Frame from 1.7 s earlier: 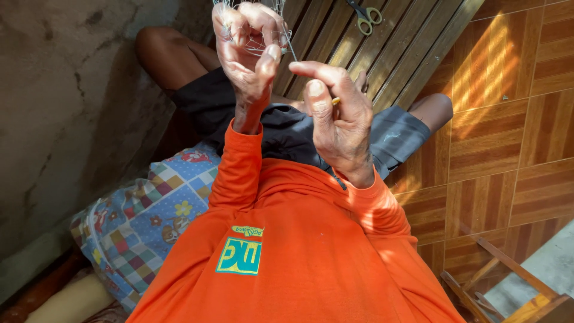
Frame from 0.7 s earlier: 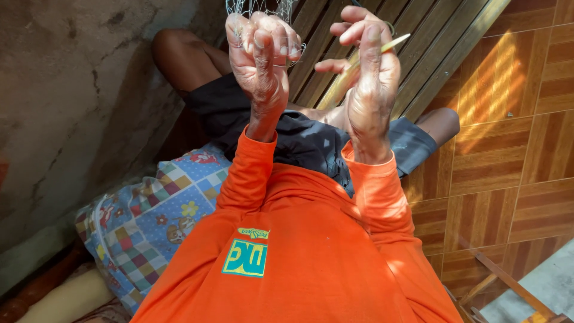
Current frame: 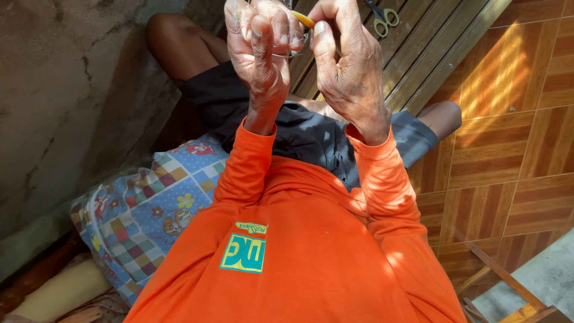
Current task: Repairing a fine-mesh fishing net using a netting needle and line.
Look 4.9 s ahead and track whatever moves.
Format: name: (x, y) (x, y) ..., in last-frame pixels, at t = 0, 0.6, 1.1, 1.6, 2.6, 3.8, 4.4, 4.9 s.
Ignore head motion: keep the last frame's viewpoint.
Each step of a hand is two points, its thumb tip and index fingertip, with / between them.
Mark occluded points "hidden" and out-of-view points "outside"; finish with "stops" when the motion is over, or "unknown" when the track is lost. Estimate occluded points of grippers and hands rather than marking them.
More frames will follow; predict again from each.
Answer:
yellow netting needle: (307, 22) (303, 27) (311, 20) (314, 18) (314, 37) outside (305, 54) outside
fine-mesh fishing net: (282, 13) (281, 13) (281, 3) outside (265, 10) (278, 6) outside outside
left hand: (259, 21)/(256, 35) (262, 19)/(260, 32) (260, 20)/(261, 33) (267, 17)/(260, 34) outside/(251, 23) outside outside outside/(178, 14)
right hand: (323, 27)/(314, 27) (319, 26)/(309, 24) (322, 29)/(319, 9) (323, 32)/outside (305, 26)/outside outside (337, 3)/outside outside

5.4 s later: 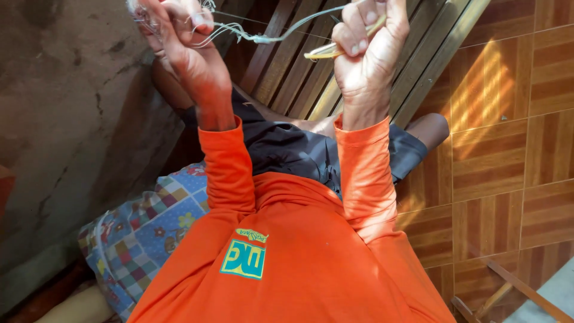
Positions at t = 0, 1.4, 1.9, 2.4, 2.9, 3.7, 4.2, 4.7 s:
yellow netting needle: (345, 43) (361, 53) (312, 51) (275, 62) (228, 24) (225, 31) (224, 34) (234, 50)
fine-mesh fishing net: (215, 20) (204, 42) (194, 45) (191, 48) (181, 56) (184, 60) (195, 55) (198, 55)
left hand: (157, 10)/(181, 22) (166, 43)/(166, 26) (140, 43)/(168, 27) (147, 41)/(162, 24) (145, 44)/(167, 38) (153, 48)/(164, 36) (157, 40)/(162, 24) (163, 42)/(148, 20)
right hand: outside/(377, 14) (396, 5)/(381, 0) (320, 18)/(300, 11) (270, 32)/(262, 15) (247, 31)/(221, 14) (254, 41)/(218, 16) (258, 45)/(228, 24) (264, 57)/(241, 43)

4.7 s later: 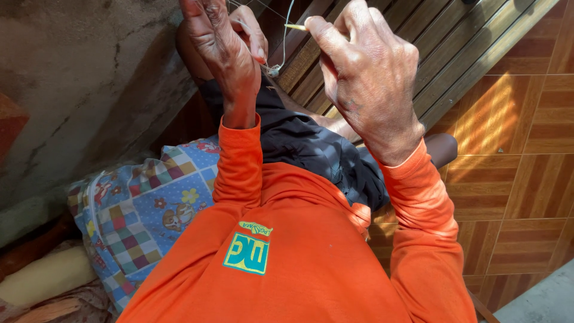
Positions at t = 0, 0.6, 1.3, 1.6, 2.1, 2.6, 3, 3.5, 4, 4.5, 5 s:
yellow netting needle: (301, 28) (304, 9) (318, 13) (318, 15) (273, 5) hidden hidden hidden hidden (292, 27) (315, 93)
fine-mesh fishing net: (253, 25) (254, 29) (248, 30) (246, 31) (245, 31) (244, 31) (243, 33) (241, 30) (247, 13) (264, 17) (266, 15)
left hand: (220, 2)/outside (221, 8)/outside (216, 4)/outside (220, 7)/outside (215, 2)/outside (214, 6)/outside (213, 6)/outside (208, 5)/outside outside outside/(241, 13) (237, 5)/(247, 18)
right hand: (330, 42)/(313, 22) (337, 33)/(320, 6) (305, 22)/outside (313, 21)/outside (308, 27)/outside (316, 12)/outside (315, 12)/(306, 10) (336, 17)/(306, 2) unknown

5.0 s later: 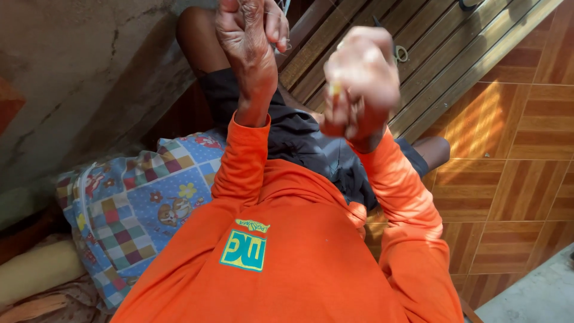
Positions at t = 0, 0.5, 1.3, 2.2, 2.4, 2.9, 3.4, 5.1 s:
yellow netting needle: (335, 92) (324, 28) (351, 31) (352, 32) (359, 21) (348, 34) (354, 25) (368, 27)
fine-mesh fishing net: (280, 11) (285, 9) (293, 5) (292, 4) (292, 6) (286, 10) (289, 14) (283, 17)
left hand: outside/(260, 13) outside/(262, 6) outside (306, 7)/outside (305, 11)/outside (299, 7)/outside (298, 16)/(290, 6) (301, 16)/(292, 14)
right hand: (340, 109)/(348, 95) (310, 6)/outside (313, 23)/(322, 21) (316, 16)/(316, 26) (324, 10)/(325, 23) (320, 14)/(319, 19) (312, 16)/(319, 24) (334, 1)/(344, 13)

